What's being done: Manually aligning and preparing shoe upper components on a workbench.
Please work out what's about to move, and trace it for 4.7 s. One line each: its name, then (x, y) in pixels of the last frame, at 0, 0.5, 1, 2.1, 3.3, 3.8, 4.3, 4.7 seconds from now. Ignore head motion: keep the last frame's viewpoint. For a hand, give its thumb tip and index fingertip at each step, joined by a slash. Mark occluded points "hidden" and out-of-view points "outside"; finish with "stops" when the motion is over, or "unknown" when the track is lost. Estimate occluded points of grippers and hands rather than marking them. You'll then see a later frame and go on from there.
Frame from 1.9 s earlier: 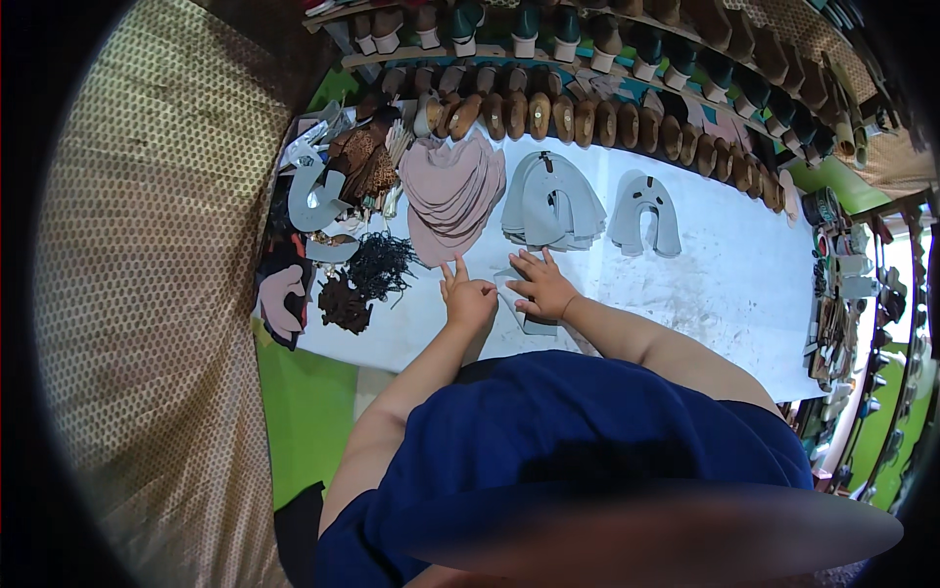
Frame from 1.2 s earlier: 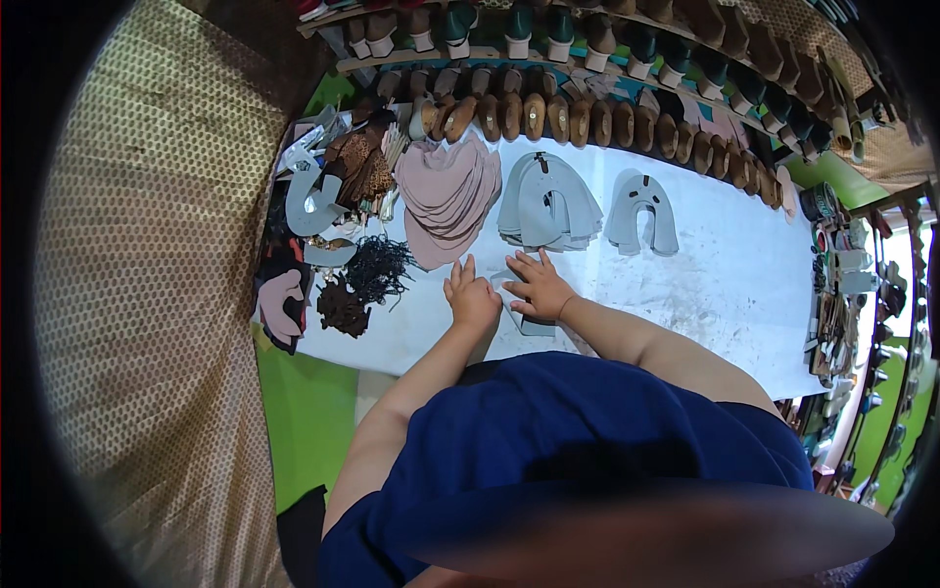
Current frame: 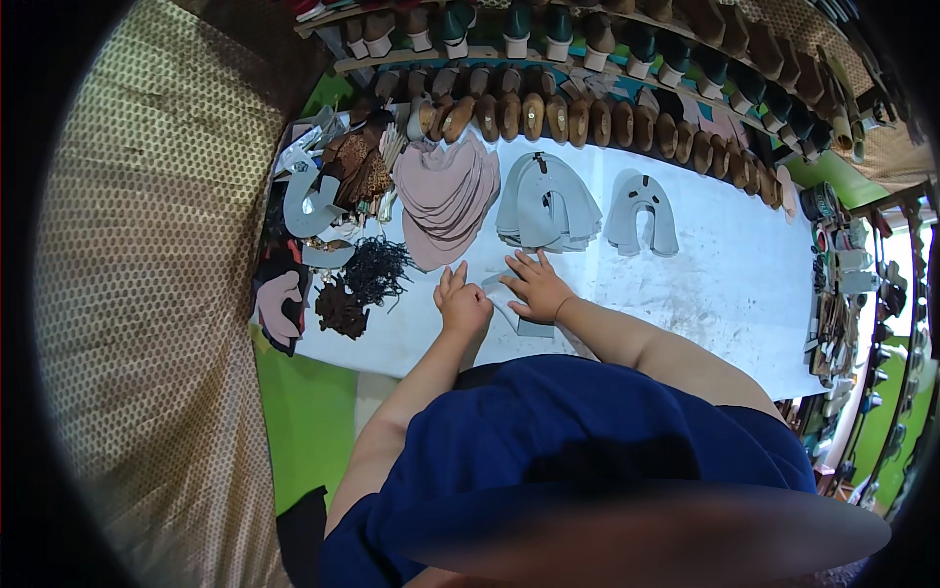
left hand: (482, 298)/(482, 300) (481, 302)/(480, 302) (483, 302)/(482, 302) (492, 324)/(492, 296) (377, 349)/(324, 323) (382, 350)/(330, 321) unknown

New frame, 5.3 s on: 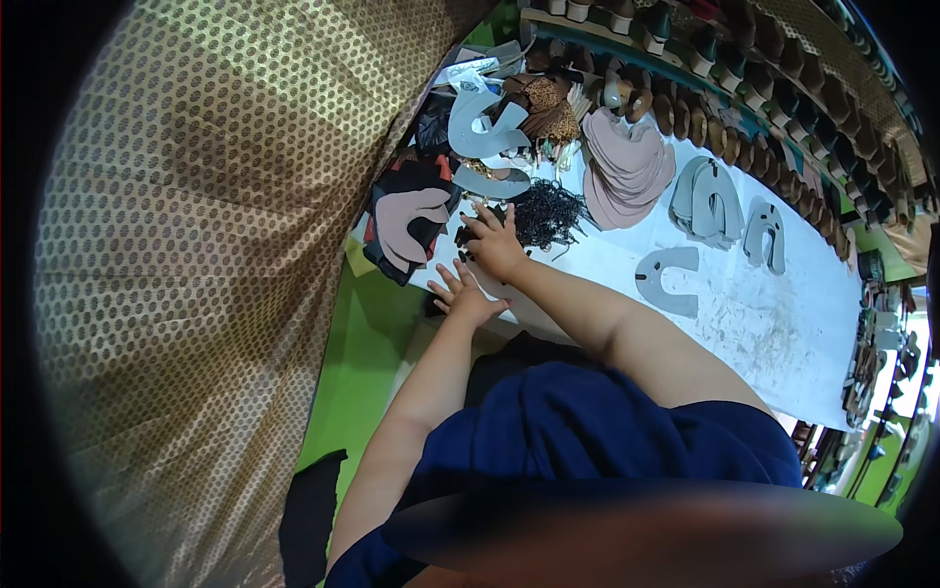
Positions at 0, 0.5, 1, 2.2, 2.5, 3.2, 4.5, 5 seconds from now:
small dark brown strip: hidden (496, 247) (598, 260) (645, 286) (648, 287) (644, 285) (644, 290) hidden
right hand: (473, 255)/(471, 253) (503, 254)/(504, 251) (600, 267)/(601, 265) (645, 304)/(644, 289) (638, 319)/(648, 289) (639, 314)/(647, 287) (648, 309)/(655, 286) (647, 305)/(657, 281)

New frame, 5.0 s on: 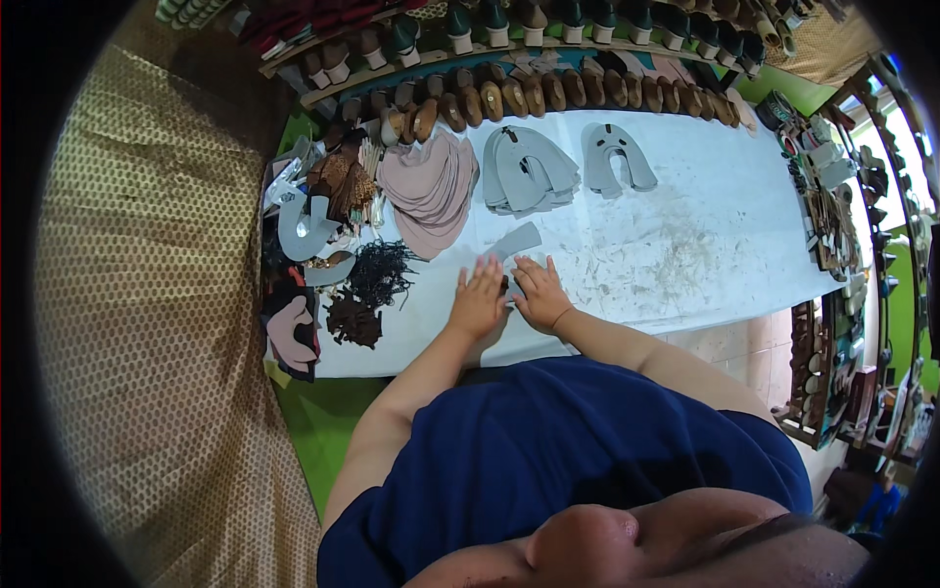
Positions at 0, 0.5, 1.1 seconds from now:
left hand: (504, 300)/(496, 262) (470, 329)/(453, 289) (415, 356)/(359, 338)

